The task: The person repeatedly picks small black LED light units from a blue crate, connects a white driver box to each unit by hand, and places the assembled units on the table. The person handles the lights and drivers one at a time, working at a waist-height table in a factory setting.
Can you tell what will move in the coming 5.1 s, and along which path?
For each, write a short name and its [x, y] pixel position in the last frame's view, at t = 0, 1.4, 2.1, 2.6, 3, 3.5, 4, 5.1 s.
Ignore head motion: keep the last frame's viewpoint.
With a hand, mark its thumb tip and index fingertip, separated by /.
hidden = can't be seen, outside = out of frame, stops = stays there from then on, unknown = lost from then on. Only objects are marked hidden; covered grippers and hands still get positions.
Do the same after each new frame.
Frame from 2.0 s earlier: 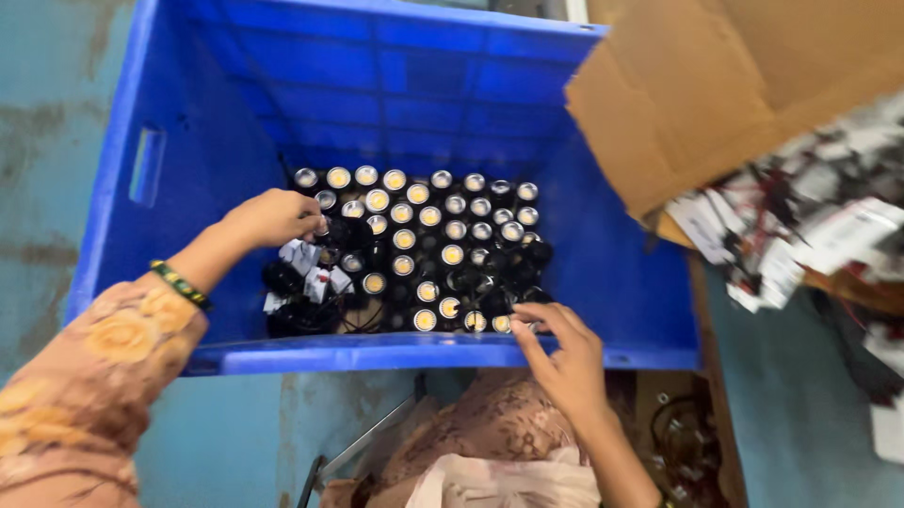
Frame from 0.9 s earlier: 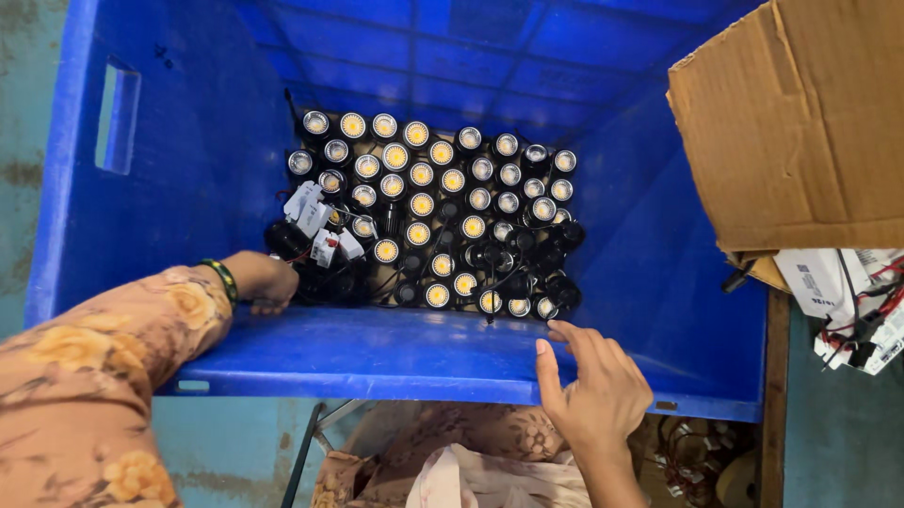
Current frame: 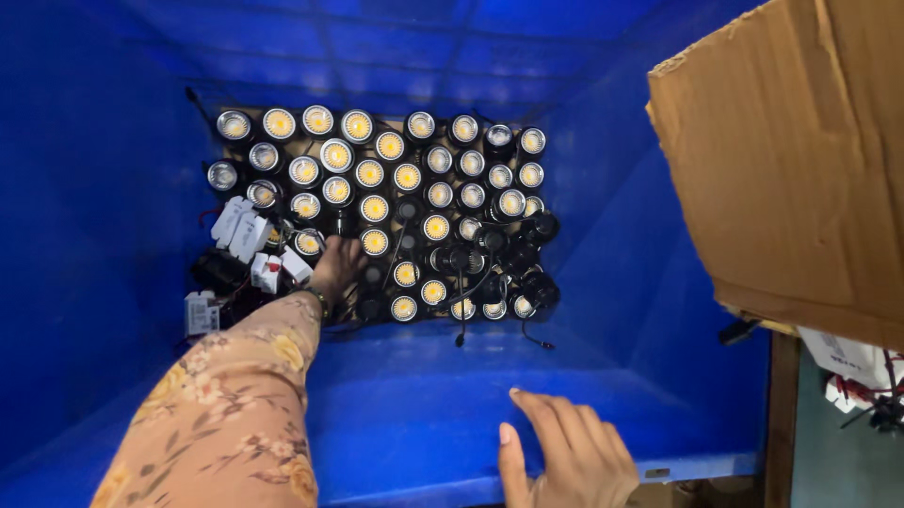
black LED light unit: hidden [309, 262] [360, 216] outside outside outside outside outside
left hand: [348, 272]/[365, 245] [305, 290]/[320, 236] [363, 177]/[361, 195] [441, 453]/[469, 506] outside [867, 465]/[888, 440] outside outside
right hand: [511, 424]/[521, 392] [503, 418]/[516, 394] [499, 405]/[516, 396] outside outside outside outside outside

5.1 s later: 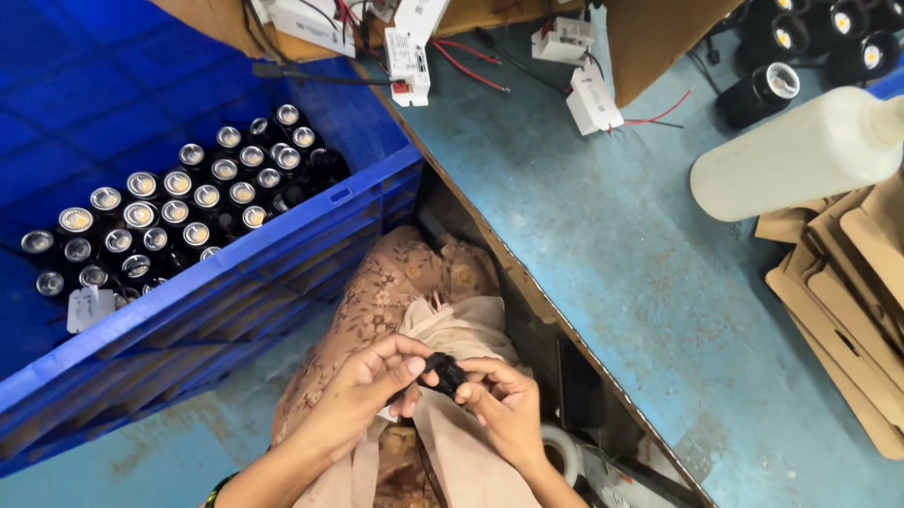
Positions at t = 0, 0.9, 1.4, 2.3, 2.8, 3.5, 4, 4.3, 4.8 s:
black LED light unit: [445, 374] [462, 380] [465, 380] [456, 377] stops
white driver box with wires: [391, 409] [343, 380] [342, 384] [352, 381] [354, 381] [350, 384] [400, 376] [424, 353] [420, 361]
left hand: [413, 364]/[429, 359] [432, 408]/[442, 399] [433, 418]/[442, 410] [439, 421]/[425, 396] [440, 425]/[427, 398] [426, 438]/[420, 416] [408, 388]/[403, 342] [414, 368]/[421, 324] [436, 400]/[448, 356]
right hand: [462, 387]/[458, 368] [472, 417]/[472, 390] [471, 427]/[470, 400] [462, 427]/[461, 405] [462, 432]/[459, 413] [437, 445]/[444, 421] [469, 423]/[476, 401] [496, 378]/[494, 364] [488, 379]/[489, 365]

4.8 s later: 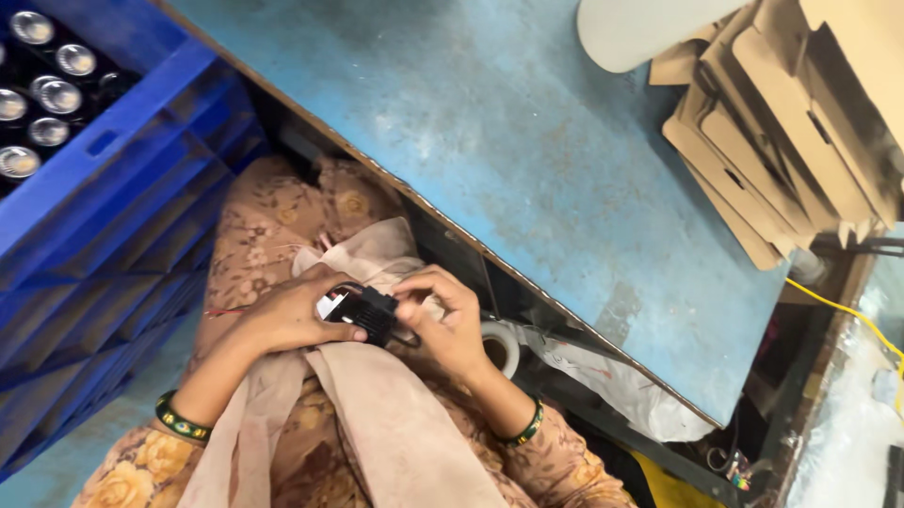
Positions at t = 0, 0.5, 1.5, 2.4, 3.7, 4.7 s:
black LED light unit: [367, 313] [365, 324] [199, 270] [169, 283] [206, 279] outside
white driver box with wires: [332, 305] [333, 311] [225, 306] [198, 324] [226, 330] outside
left hand: [361, 339]/[362, 290] [348, 354]/[375, 296] [155, 271]/[219, 239] [110, 282]/[194, 256] [142, 277]/[251, 239] outside
right hand: [403, 308]/[402, 292] [468, 271]/[490, 283] [469, 271]/[496, 240] [484, 312]/[510, 296] [309, 296]/[303, 247] [283, 218]/[264, 191]

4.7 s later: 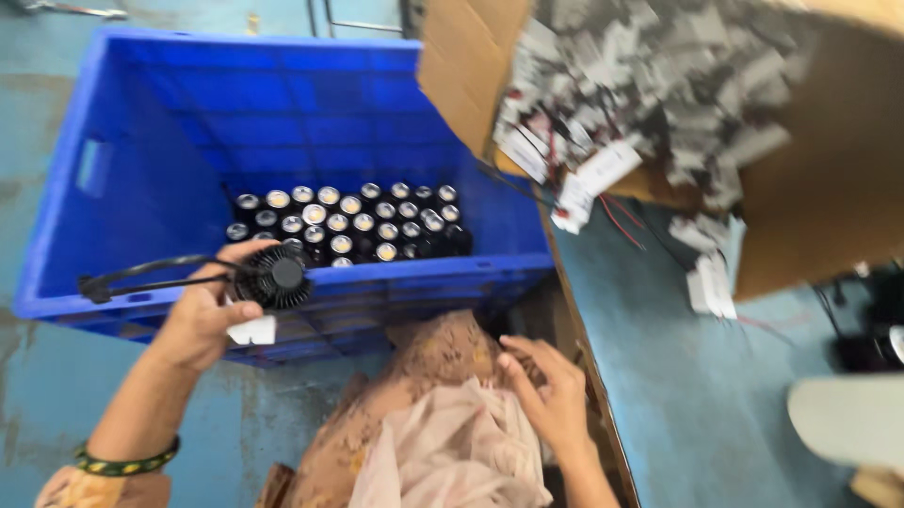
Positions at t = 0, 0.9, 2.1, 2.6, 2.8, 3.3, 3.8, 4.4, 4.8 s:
black LED light unit: [274, 278] [258, 258] [227, 280] [227, 280] [227, 280] [227, 280] hidden hidden hidden
white driver box with wires: [253, 330] hidden [245, 260] stops
black LED light unit: [237, 231] [237, 231] hidden hidden hidden [249, 198] [323, 256] [434, 475] [430, 440]
left hand: [262, 312]/[274, 247] [255, 278]/[264, 247] [242, 234]/[242, 228] [250, 235]/[246, 217] [255, 249]/[249, 229] [255, 209]/[257, 192] [288, 285]/[341, 247] [403, 485]/[442, 486] [483, 212]/[496, 210]
right hand: [505, 361]/[508, 340] [433, 256]/[442, 248] [462, 293]/[470, 280] unknown

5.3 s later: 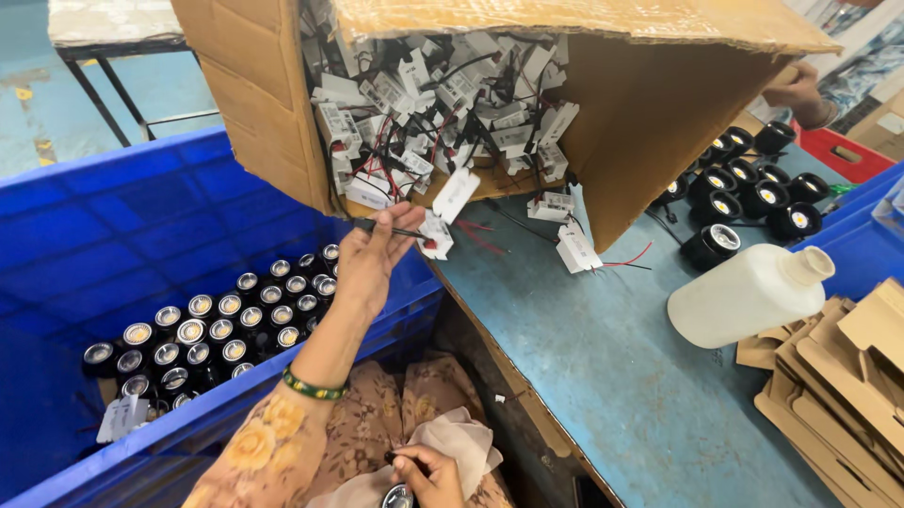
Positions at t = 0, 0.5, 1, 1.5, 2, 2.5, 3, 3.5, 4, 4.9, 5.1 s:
black LED light unit: [400, 498] [400, 500] [409, 497] outside outside outside outside outside outside stops
white driver box with wires: [434, 236] [409, 304] [364, 505] outside outside outside stops
left hand: [380, 208]/[404, 202] [368, 242]/[394, 236] [381, 449]/[382, 438] outside/[414, 500] outside outside outside outside outside outside outside
right hand: [388, 449]/[384, 443] [391, 449]/[386, 445] [435, 475]/[421, 484] outside outside outside outside outside outside outside outside

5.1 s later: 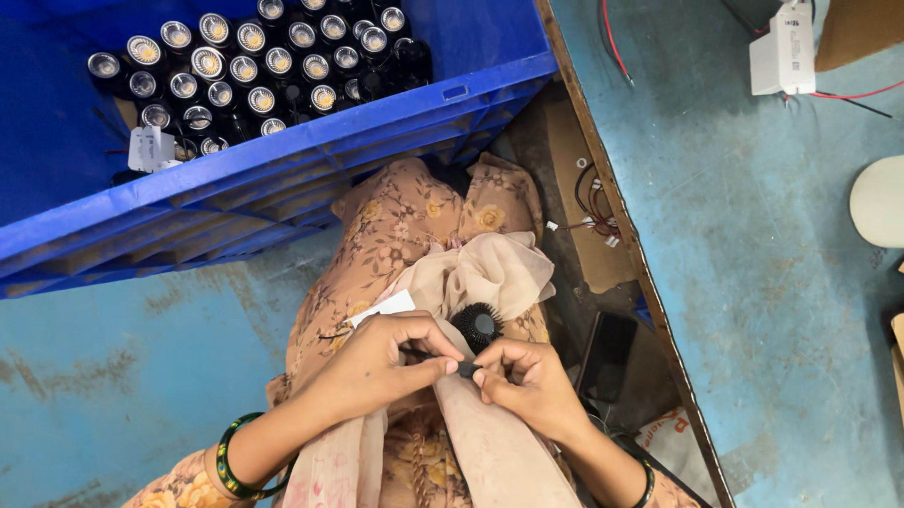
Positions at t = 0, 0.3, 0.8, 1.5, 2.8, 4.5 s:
black LED light unit: [477, 326] [476, 326] [476, 328] [489, 180] [117, 73] hidden
white driver box with wires: [384, 308] [385, 310] [386, 311] [404, 202] hidden hidden
left hand: [448, 370]/[451, 365] [452, 375]/[453, 371] [455, 369]/[459, 363] [413, 274]/[400, 198] [137, 66]/[112, 27] [145, 75]/[111, 35]
right hand: [477, 378]/[475, 375] [477, 373]/[476, 379] [490, 363]/[483, 373] [483, 203]/[492, 201] [326, 94]/[335, 79] [431, 177]/[434, 172]

